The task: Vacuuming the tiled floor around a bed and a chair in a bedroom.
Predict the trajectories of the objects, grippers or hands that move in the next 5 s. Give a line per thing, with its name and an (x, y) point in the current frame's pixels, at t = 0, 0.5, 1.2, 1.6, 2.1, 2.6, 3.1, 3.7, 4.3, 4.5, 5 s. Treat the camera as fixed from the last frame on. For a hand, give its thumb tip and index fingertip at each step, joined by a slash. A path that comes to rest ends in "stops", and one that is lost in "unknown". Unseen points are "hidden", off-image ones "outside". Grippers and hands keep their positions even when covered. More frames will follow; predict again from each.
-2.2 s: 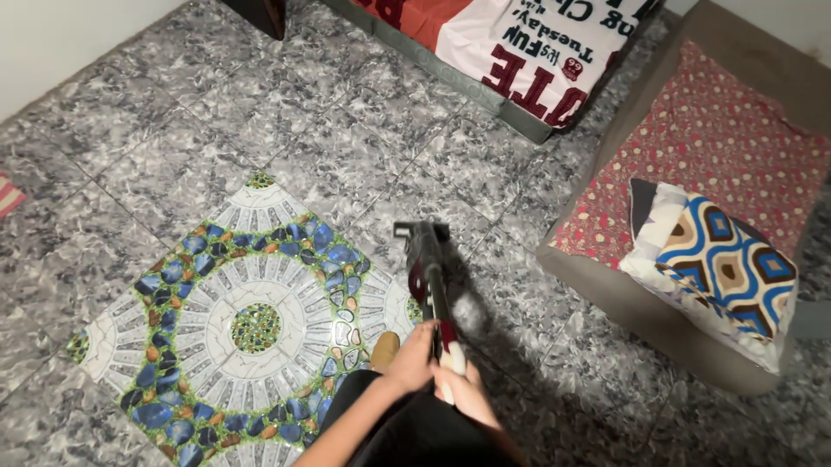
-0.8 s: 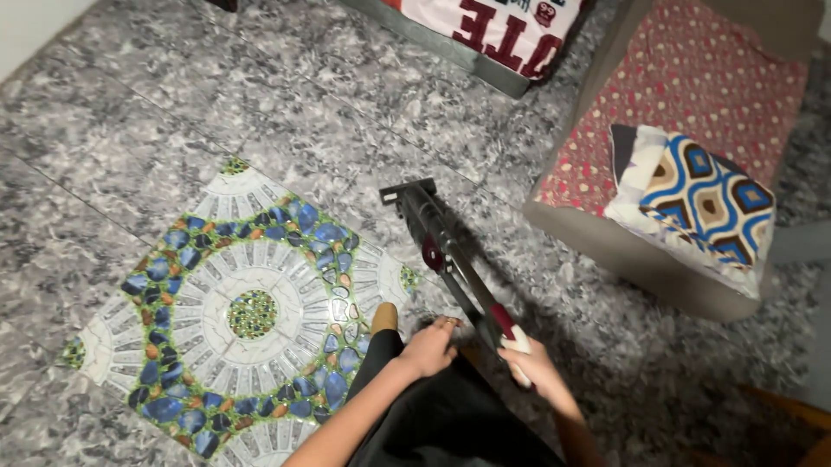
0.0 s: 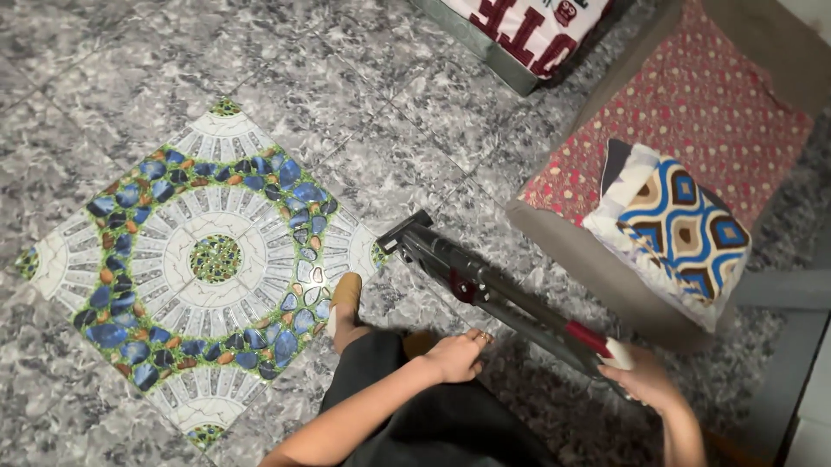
black and maroon stick vacuum cleaner: (483, 283) (451, 256) (374, 215) (326, 197) (295, 132) (334, 107) (377, 130) (454, 194) (436, 246) (441, 229) (428, 192)
left hand: (478, 367)/(490, 337) (479, 365)/(494, 337) (432, 330)/(431, 309) (319, 308)/(320, 288) (258, 247)/(253, 231) (245, 253)/(245, 238) (289, 230)/(284, 215) (454, 268)/(450, 246) (473, 322)/(476, 290) (468, 319)/(469, 286) (472, 301)/(466, 275)
right hand: (601, 370)/(602, 356) (549, 327)/(552, 314) (419, 299)/(422, 295) (310, 266)/(319, 271) (273, 162)/(281, 168) (363, 163)/(372, 166) (460, 176)/(465, 174) (561, 225)/(568, 222) (524, 356)/(525, 336) (516, 330)/(523, 312) (488, 283)/(493, 271)

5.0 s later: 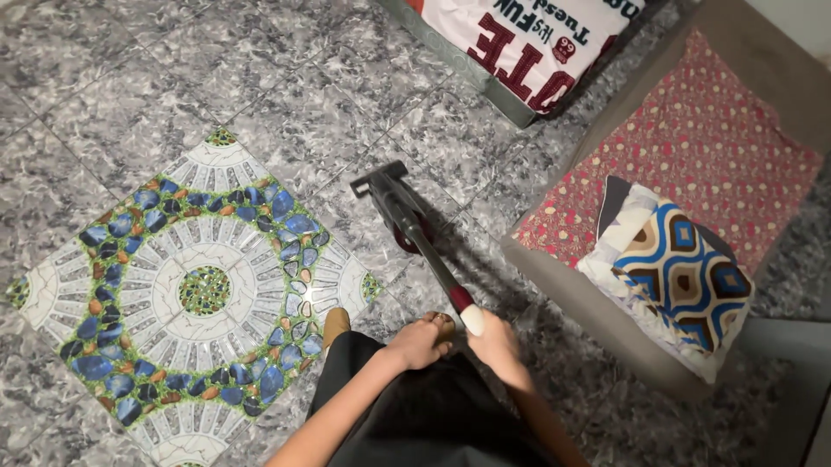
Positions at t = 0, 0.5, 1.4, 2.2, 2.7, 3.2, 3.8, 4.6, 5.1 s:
black and maroon stick vacuum cleaner: (414, 231) (420, 216) (522, 290) (502, 250) (409, 248) (383, 229) (453, 247) (519, 286) (476, 260)
left hand: (450, 348)/(447, 320) (474, 333)/(467, 300) (632, 378)/(647, 352) (603, 279)/(604, 254) (483, 316)/(483, 285) (458, 300)/(445, 264) (547, 304)/(532, 269) (618, 341)/(626, 338) (563, 348)/(557, 313)
right hand: (468, 328)/(475, 316) (480, 308)/(486, 300) (682, 391)/(669, 369) (646, 284)/(627, 262) (509, 327)/(510, 312) (466, 303)/(473, 293) (561, 302)/(564, 291) (635, 343)/(638, 329) (565, 350)/(577, 344)

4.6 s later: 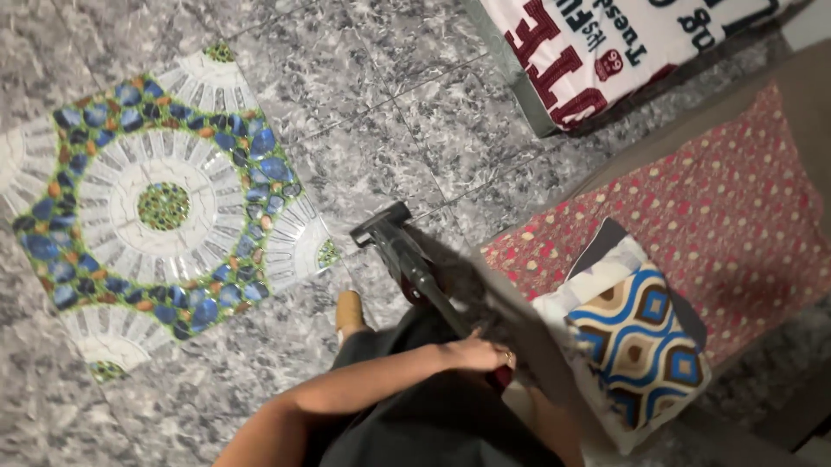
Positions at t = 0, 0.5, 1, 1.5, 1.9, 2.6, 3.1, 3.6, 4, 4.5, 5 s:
black and maroon stick vacuum cleaner: (422, 279) (376, 237) (327, 184) (320, 207) (335, 255) (283, 212) (297, 151) (275, 160) (239, 203) (240, 202) (312, 167)
left hand: (499, 368)/(511, 368) (425, 356)/(439, 319) (375, 272)/(375, 232) (365, 311)/(368, 270) (358, 373)/(372, 334) (292, 316)/(302, 277) (277, 235)/(295, 233) (235, 268)/(245, 262) (124, 321)/(118, 295) (104, 305)/(95, 283) (241, 264)/(237, 249)
right hand: (501, 377)/(514, 365) (422, 359)/(442, 357) (368, 279)/(382, 271) (358, 321)/(374, 315) (355, 406)/(368, 391) (275, 334)/(288, 324) (269, 225)/(279, 226) (224, 259)/(211, 265) (204, 316)/(210, 293) (310, 267)/(315, 261) (342, 282)/(348, 274)

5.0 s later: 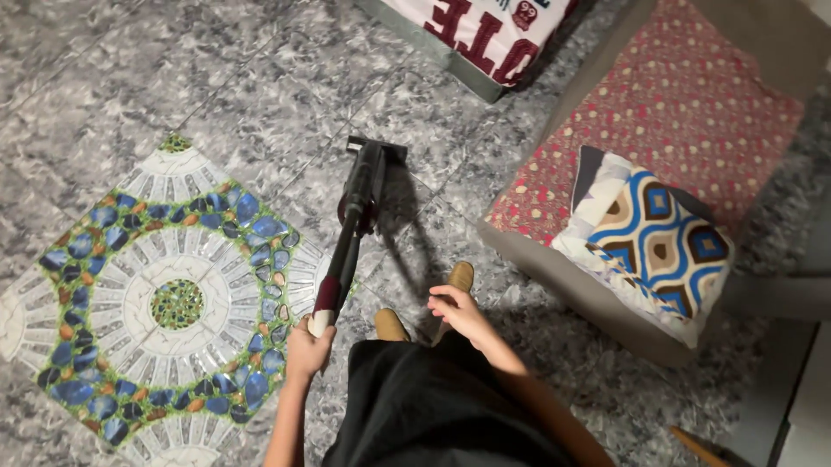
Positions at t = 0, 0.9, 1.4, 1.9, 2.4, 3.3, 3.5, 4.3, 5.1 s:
black and maroon stick vacuum cleaner: (355, 214) (283, 291) (313, 258) (351, 217) (340, 246) (333, 238) (347, 205) (391, 192) (488, 256)
left hand: (333, 327)/(320, 317) (153, 428)/(134, 397) (205, 371)/(190, 348) (288, 317)/(275, 298) (278, 358)/(266, 339) (345, 325)/(339, 316) (371, 281)/(365, 275) (465, 275)/(469, 256) (552, 319)/(555, 280)
right hand: (434, 301)/(431, 293) (426, 304)/(425, 294) (433, 300)/(434, 290) (446, 300)/(448, 292) (400, 314)/(401, 307) (324, 312)/(327, 312) (362, 272)/(356, 275) (476, 246)/(476, 240) (582, 331)/(586, 332)

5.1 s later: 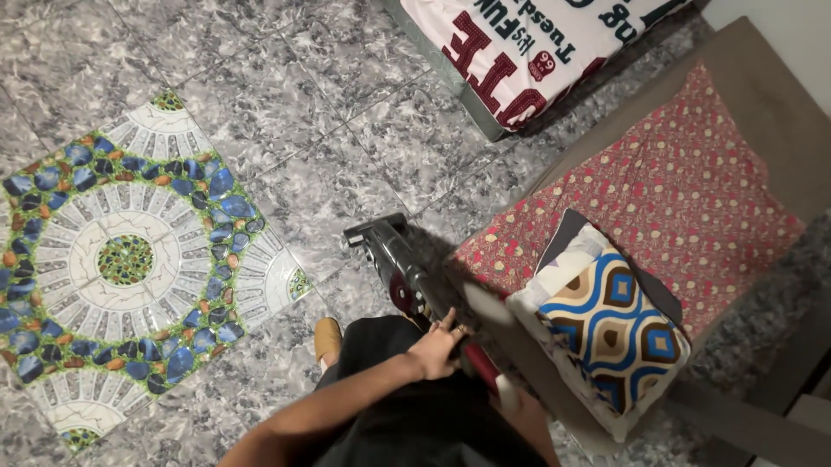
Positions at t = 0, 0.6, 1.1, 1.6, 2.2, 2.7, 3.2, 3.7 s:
black and maroon stick vacuum cleaner: (418, 285) (380, 222) (358, 182) (398, 216) (436, 255) (379, 223) (317, 192) (357, 213)
left hand: (456, 367)/(471, 328) (402, 298)/(409, 251) (400, 277)/(397, 238) (456, 280)/(463, 242) (501, 312)/(516, 286) (434, 263)/(446, 243) (371, 289)/(370, 252) (417, 284)/(421, 246)
right hand: (492, 388)/(498, 390) (422, 309)/(431, 309) (404, 267)/(409, 264) (488, 296)/(494, 291) (543, 341)/(543, 322) (469, 297)/(471, 282) (398, 280)/(398, 270) (450, 309)/(448, 298)

